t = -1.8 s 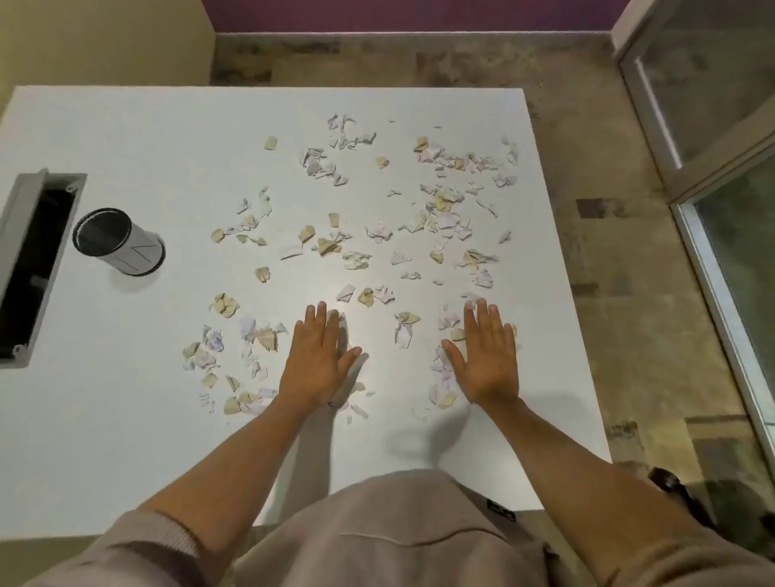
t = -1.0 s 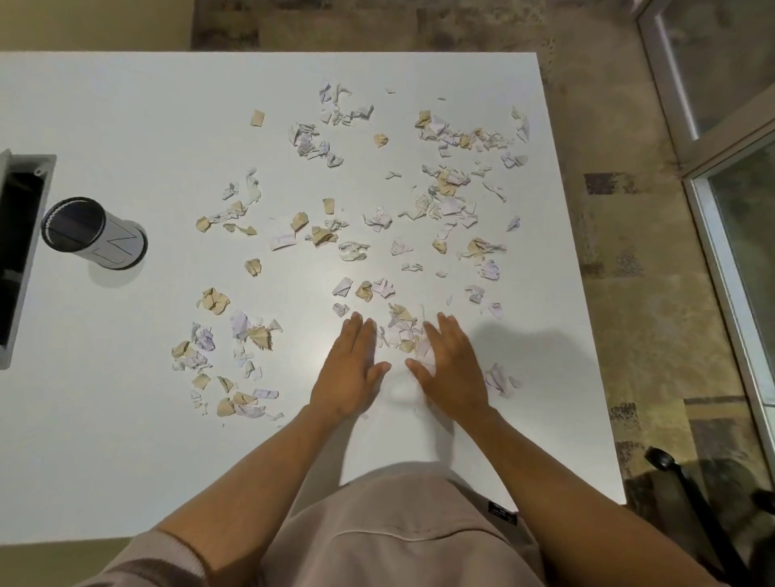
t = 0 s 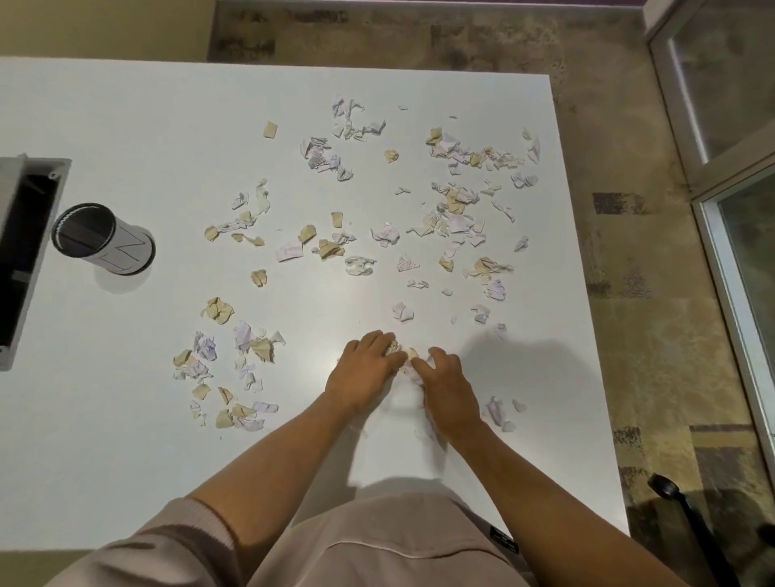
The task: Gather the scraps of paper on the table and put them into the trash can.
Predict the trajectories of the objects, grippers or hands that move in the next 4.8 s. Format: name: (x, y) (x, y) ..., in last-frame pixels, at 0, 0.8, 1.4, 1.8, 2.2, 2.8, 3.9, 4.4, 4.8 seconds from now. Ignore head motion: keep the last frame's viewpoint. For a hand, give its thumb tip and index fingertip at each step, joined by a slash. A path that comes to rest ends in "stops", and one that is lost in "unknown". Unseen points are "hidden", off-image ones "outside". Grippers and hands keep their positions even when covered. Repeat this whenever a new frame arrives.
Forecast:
bunch of white and tan paper scraps: (392, 349) (361, 359) (211, 313) (85, 237) (103, 232) (100, 240) stops
bunch of white and tan paper scraps: (414, 362) (420, 358) (307, 319) (213, 287) (174, 267) (76, 217) hidden hidden hidden
bunch of lilac and tan paper scraps: (196, 356) (196, 356) (196, 356) (196, 356) (196, 356) (196, 356) (196, 356) (208, 364) (217, 379)
left hand: (392, 372)/(397, 365) (358, 366)/(364, 361) (216, 318)/(210, 311) (83, 237)/(72, 231) (73, 231)/(69, 212) (132, 334)/(123, 319) (145, 344)/(133, 322) (209, 382)/(205, 339) (207, 345)/(194, 312)
right hand: (422, 382)/(413, 359) (420, 363)/(414, 355) (302, 334)/(295, 318) (212, 307)/(199, 289) (176, 284)/(162, 265) (82, 227)/(83, 218) (208, 273)/(204, 263) (224, 360)/(229, 331) (260, 328)/(272, 301)

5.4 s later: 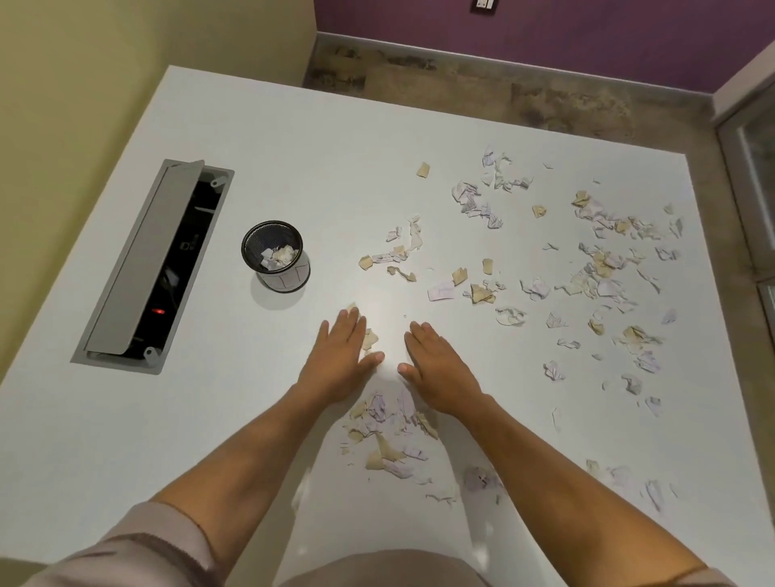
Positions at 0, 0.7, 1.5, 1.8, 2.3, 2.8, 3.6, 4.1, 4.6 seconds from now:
bunch of lilac and tan paper scraps: (369, 411) (385, 419) (373, 405) (346, 350) (276, 246) (277, 255) stops
bunch of lilac and tan paper scraps: (415, 415) (407, 425) (401, 411) (381, 357) (315, 251) (282, 226) hidden hidden hidden
bunch of lilac and white paper scraps: (506, 439) (506, 439) (506, 439) (506, 439) (506, 439) (506, 439) (506, 439) (506, 439) (494, 425)
left hand: (379, 350)/(361, 314) (390, 453)/(388, 383) (367, 413)/(377, 410) (355, 358)/(358, 355) (285, 250)/(275, 240) (238, 245)/(235, 230) (382, 407)/(366, 355) (389, 473)/(394, 419) (410, 476)/(387, 424)
right hand: (399, 360)/(409, 338) (397, 449)/(409, 393) (400, 405)/(391, 408) (378, 358)/(377, 350) (313, 265)/(311, 253) (282, 241)/(279, 230) (374, 289)/(361, 278) (413, 447)/(412, 409) (470, 456)/(493, 413)

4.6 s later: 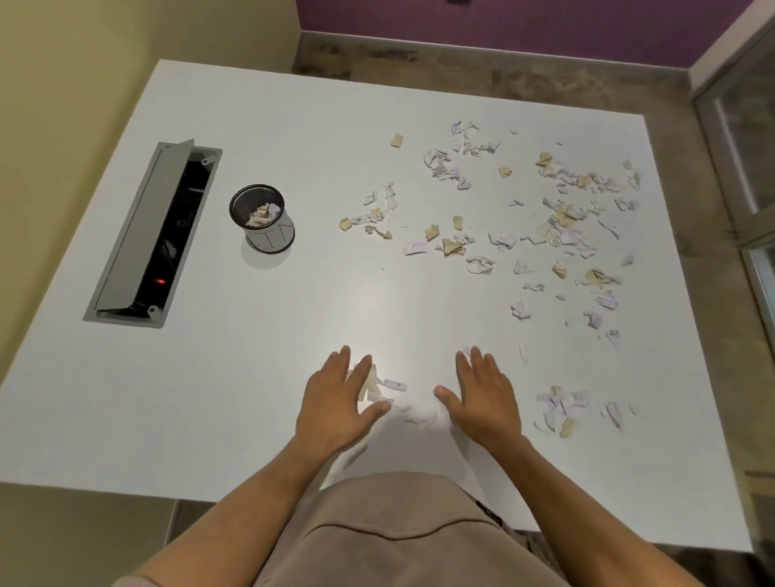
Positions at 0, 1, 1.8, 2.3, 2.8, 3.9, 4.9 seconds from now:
bunch of white and tan paper scraps: (378, 386) (400, 396) (363, 323) (267, 209) (258, 207) stops
bunch of lilac and white paper scraps: (466, 359) (419, 387) (399, 318) (340, 240) (309, 207) hidden hidden
left hand: (388, 400)/(367, 360) (377, 402)/(385, 404) (359, 321)/(365, 321) (263, 214)/(269, 211) (247, 209)/(251, 196) (224, 218)/(219, 212) (404, 399)/(361, 367)
right hand: (442, 382)/(464, 348) (427, 413)/(423, 398) (392, 321)/(391, 313) (334, 244)/(334, 235) (301, 211)/(301, 204) (314, 189)/(284, 179) (554, 390)/(575, 369)

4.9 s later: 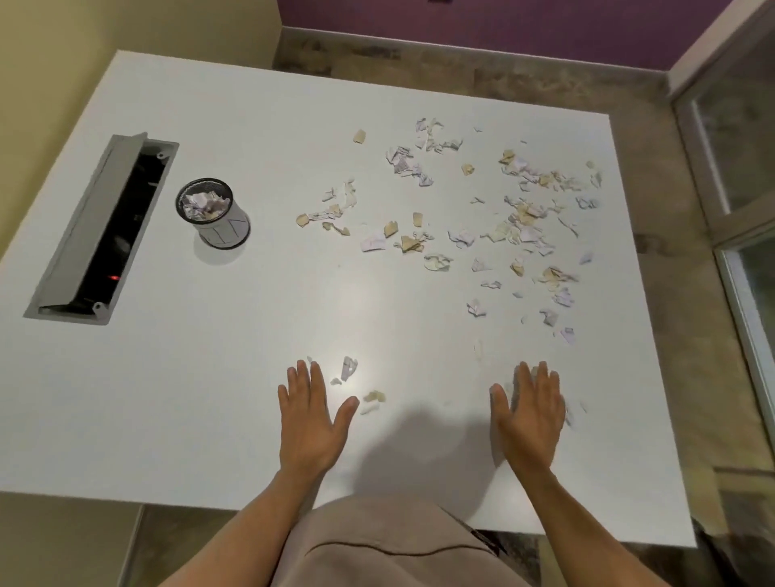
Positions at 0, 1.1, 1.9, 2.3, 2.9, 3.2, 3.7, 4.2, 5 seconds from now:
bunch of pale lilac paper scraps: hidden (470, 389) (463, 409) (435, 400) (438, 394) (437, 391) (388, 372) (281, 298) (205, 195)
bunch of pale lilac paper scraps: hidden (497, 399) (471, 414) (473, 420) (453, 397) (448, 402) (440, 375) (349, 297) (237, 193)
left hand: (349, 396)/(309, 364) (424, 433)/(394, 382) (446, 424)/(453, 383) (421, 442)/(433, 376) (429, 410)/(436, 400) (424, 399)/(423, 405) (391, 371)/(392, 376) (288, 302)/(289, 303) (200, 199)/(202, 201)
right hand: (500, 387)/(524, 366) (480, 422)/(510, 386) (458, 432)/(465, 391) (467, 449)/(490, 394) (446, 430)/(448, 406) (455, 409)/(456, 419) (436, 378)/(435, 372) (345, 304)/(345, 299) (231, 202)/(232, 195)

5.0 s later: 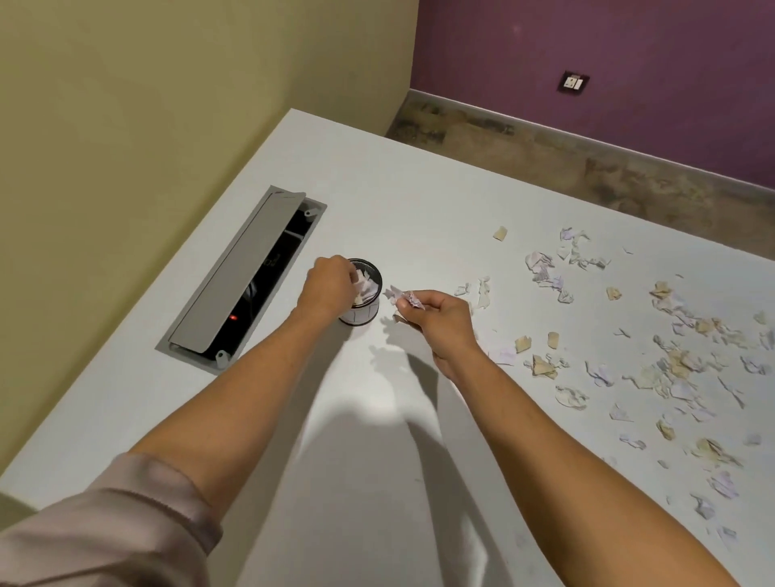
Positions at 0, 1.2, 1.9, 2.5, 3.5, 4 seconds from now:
bunch of pale lilac paper scraps: (404, 298) (349, 281) (352, 285) stops
pinch of tiny paper bits: hidden hidden hidden hidden (520, 553) (550, 554)
pinch of tiny paper bits: hidden hidden hidden hidden (554, 551) (560, 576)
left hand: (354, 283)/(355, 285) (329, 283)/(336, 269) (329, 282)/(331, 268) (392, 360)/(386, 342) (509, 585)/(489, 514) outside/(529, 537)
right hand: (397, 306)/(400, 301) (366, 277)/(350, 266) (352, 288)/(347, 294) (462, 337)/(445, 324) outside/(568, 558) outside

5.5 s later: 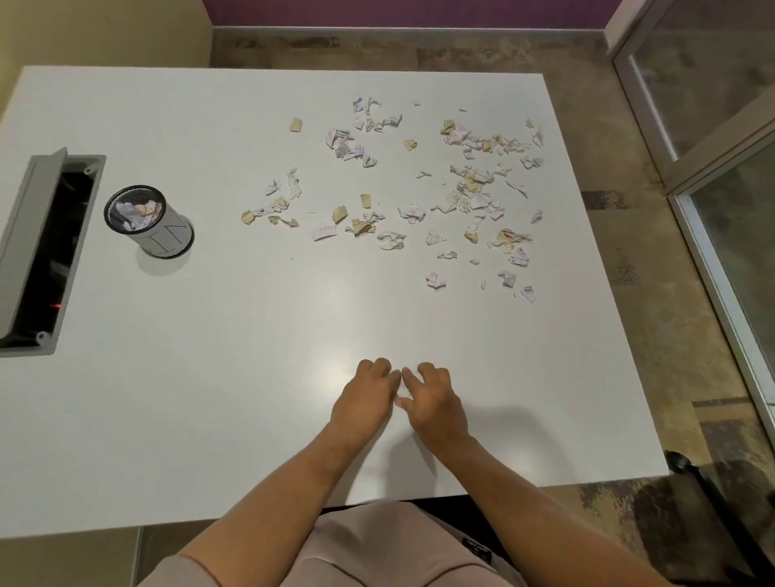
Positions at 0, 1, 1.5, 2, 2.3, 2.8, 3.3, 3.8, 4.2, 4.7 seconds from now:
pinch of tiny paper bits: hidden (352, 375) (237, 291) (111, 198) (111, 194) hidden hidden hidden hidden hidden
pinch of tiny paper bits: hidden (394, 369) (284, 280) (139, 189) (132, 187) hidden hidden hidden hidden hidden
tiny paper scrap: hidden hidden hidden hidden hidden (214, 250) (222, 252) (223, 263) (132, 196) hidden
left hand: (387, 389)/(393, 386) (350, 376)/(353, 373) (238, 290)/(232, 282) (111, 198)/(101, 190) (95, 200)/(105, 183) (178, 275)/(180, 264) (221, 309)/(202, 285) stops
right hand: (400, 414)/(406, 385) (394, 373)/(395, 366) (287, 287)/(288, 279) (146, 197)/(141, 186) (147, 191)/(130, 183) (231, 232)/(229, 231) (230, 258)/(237, 267) (231, 260)/(231, 266) (137, 199)/(136, 196) (260, 253)/(255, 249)

